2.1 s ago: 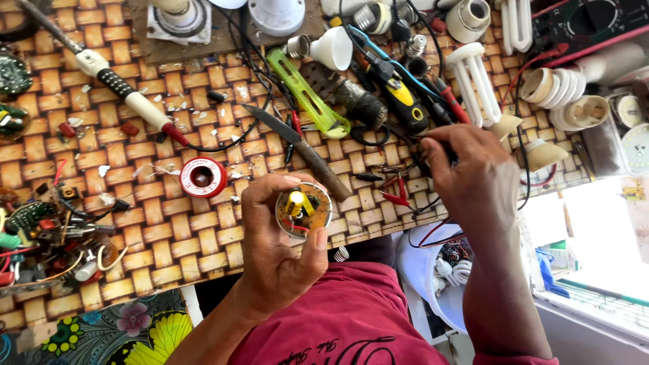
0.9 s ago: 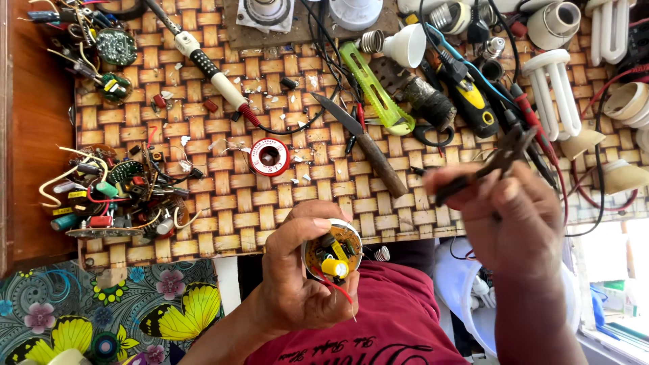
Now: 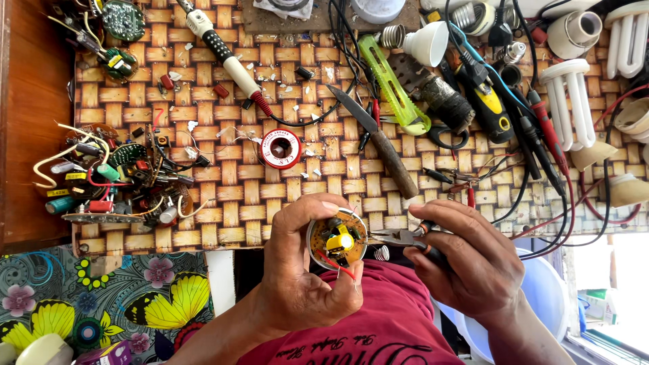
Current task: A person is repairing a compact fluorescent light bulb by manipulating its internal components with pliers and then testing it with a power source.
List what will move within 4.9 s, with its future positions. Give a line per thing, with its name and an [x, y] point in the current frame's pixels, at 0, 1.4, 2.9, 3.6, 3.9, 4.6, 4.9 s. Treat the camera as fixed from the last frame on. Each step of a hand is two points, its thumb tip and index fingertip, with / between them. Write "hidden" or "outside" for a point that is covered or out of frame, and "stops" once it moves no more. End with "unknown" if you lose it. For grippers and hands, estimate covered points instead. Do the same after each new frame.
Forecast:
opened compact fluorescent bulb with exposed circuit board: [337, 238] [344, 242] [341, 225] [341, 225] [338, 225] [332, 223] [340, 224]
black-handled needle-nose pliers: [414, 239] [423, 243] [417, 228] [430, 233] [432, 234] [440, 232] [430, 237]
left hand: [347, 263]/[328, 213] [358, 265]/[347, 213] [354, 253]/[352, 204] [349, 251]/[353, 203] [351, 254]/[345, 198] [353, 254]/[322, 197] [355, 252]/[335, 196]
right hand: [409, 252]/[421, 242] [418, 250]/[440, 251] [438, 227]/[451, 220] [430, 250]/[454, 246] [430, 251]/[445, 262] [440, 254]/[431, 242] [424, 250]/[436, 241]

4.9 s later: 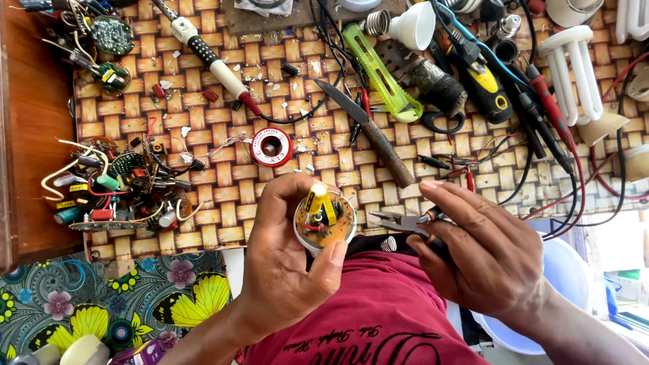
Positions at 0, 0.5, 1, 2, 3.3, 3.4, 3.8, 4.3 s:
black-handled needle-nose pliers: [419, 225] [414, 234] [411, 230] [412, 230] [404, 215] [402, 215] [399, 218] [404, 223]
left hand: [341, 245]/[318, 191] [346, 242]/[322, 190] [348, 239]/[324, 189] [349, 245]/[327, 196] [352, 226]/[325, 182] [349, 225]/[323, 183] [353, 226]/[318, 185] [346, 233]/[315, 186]
right hand: [413, 239]/[426, 229] [409, 246]/[433, 247] [409, 242]/[430, 247] [411, 242]/[438, 247] [398, 228]/[426, 220] [397, 226]/[425, 222] [393, 231]/[414, 230] [403, 236]/[416, 239]

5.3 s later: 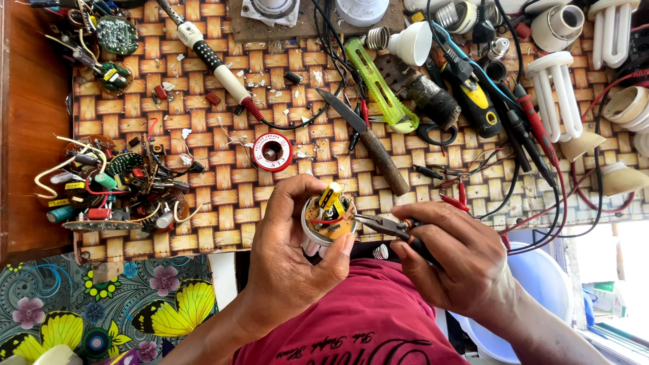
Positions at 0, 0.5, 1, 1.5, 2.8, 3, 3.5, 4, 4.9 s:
opened compact fluorescent bulb with exposed circuit board: [328, 218] [330, 221] [330, 231] [326, 212] [345, 210] [344, 210] [335, 212] [331, 224] [333, 224]
black-handled needle-nose pliers: [402, 231] [402, 231] [402, 230] [406, 224] [390, 197] [389, 198] [388, 205] [409, 234] [407, 233]
left hand: [349, 236]/[326, 190] [345, 240]/[333, 191] [342, 243]/[349, 206] [346, 235]/[332, 187] [344, 238]/[335, 180] [345, 234]/[344, 188] [348, 239]/[335, 186] [347, 259]/[325, 207] [350, 257]/[329, 206]
right hand: [399, 243]/[412, 246] [396, 241]/[427, 246] [399, 242]/[434, 242] [403, 236]/[435, 231] [356, 229]/[369, 223] [354, 228]/[368, 226] [359, 224]/[363, 224] [399, 246]/[410, 240] [397, 241]/[410, 240]

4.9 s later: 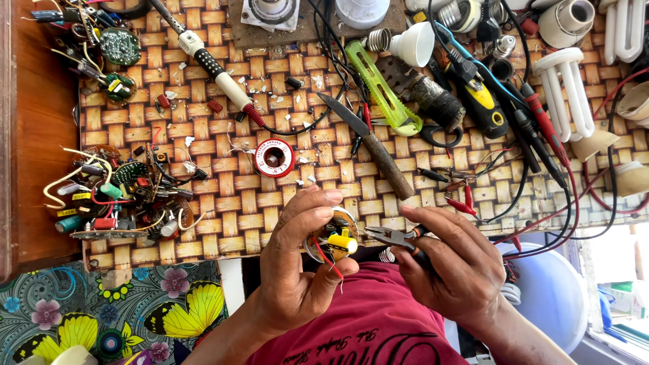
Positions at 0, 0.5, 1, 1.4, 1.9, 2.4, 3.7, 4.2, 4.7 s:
opened compact fluorescent bulb with exposed circuit board: [332, 234] [332, 235] [331, 231] [329, 226] [327, 219] [321, 224] [328, 223] [332, 237] [330, 257]
black-handled needle-nose pliers: [409, 240] [407, 242] [404, 242] [402, 238] [396, 232] [389, 232] [403, 231] [408, 247] [407, 260]
left hand: [349, 267]/[328, 216] [348, 267]/[329, 216] [349, 255]/[330, 210] [351, 245]/[326, 207] [348, 236]/[316, 201] [341, 242]/[307, 206] [338, 248]/[334, 195] [333, 249]/[350, 214] [338, 249]/[363, 239]
right hand: [399, 249]/[412, 247] [396, 249]/[411, 250] [399, 250]/[418, 252] [391, 243]/[420, 250] [385, 237]/[411, 243] [382, 240]/[403, 239] [393, 241]/[422, 239] [411, 252]/[436, 244] [418, 258]/[443, 256]

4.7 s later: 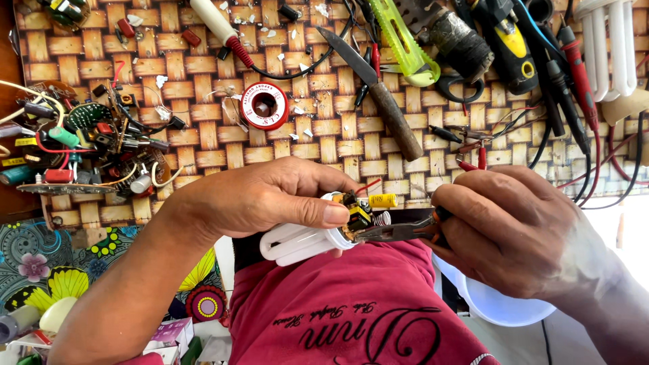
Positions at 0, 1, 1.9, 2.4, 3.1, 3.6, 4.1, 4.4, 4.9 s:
opened compact fluorescent bulb with exposed circuit board: [331, 224] [330, 181] [330, 196] [334, 199] [337, 209] [341, 209] [344, 209] stops
black-handled needle-nose pliers: [418, 230] [420, 211] [412, 212] [412, 210] [415, 216] [416, 215] stops
left hand: [340, 216]/[367, 205] [332, 216]/[326, 153] [358, 236]/[310, 200] [361, 235]/[318, 204] [362, 235]/[327, 231] [358, 232]/[330, 231] [375, 236]/[334, 221] stops
right hand: [430, 228]/[458, 227] [411, 222]/[425, 220] [400, 224]/[412, 210] [400, 221]/[411, 206] [408, 228]/[418, 220] [408, 227]/[414, 208] [414, 221]/[422, 205] [418, 217]/[425, 204] [411, 220]/[417, 199]

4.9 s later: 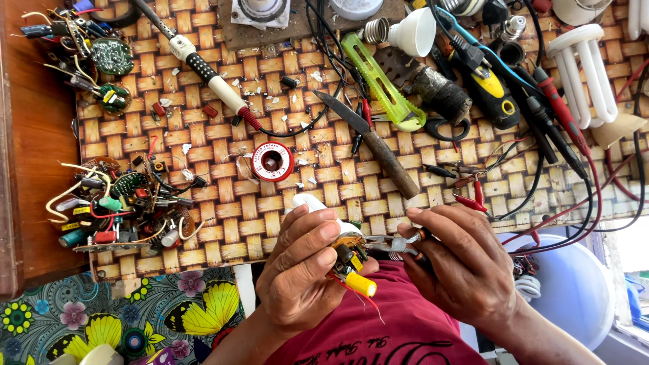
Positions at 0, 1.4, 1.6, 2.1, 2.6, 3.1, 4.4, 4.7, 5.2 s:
opened compact fluorescent bulb with exposed circuit board: [342, 244] [335, 230] [328, 222] [332, 236] [333, 236] [336, 238] [342, 239] [345, 245] [341, 241]
black-handled needle-nose pliers: [410, 245] [408, 224] [410, 223] [409, 229] [411, 231] [414, 240] [417, 242] [413, 238] [416, 243]
left hand: [374, 268]/[329, 258] [355, 257]/[326, 211] [343, 246]/[323, 202] [344, 258]/[331, 212] [343, 257]/[332, 210] [345, 257]/[339, 208] [344, 253]/[350, 206] [343, 253]/[356, 210] [338, 247]/[356, 218]
right hand: [403, 255]/[409, 234] [397, 233]/[408, 233] [401, 229]/[411, 227] [399, 238]/[408, 231] [401, 242]/[413, 235] [406, 246]/[431, 253] [409, 250]/[437, 254] [405, 245]/[432, 247] [409, 251]/[439, 247]

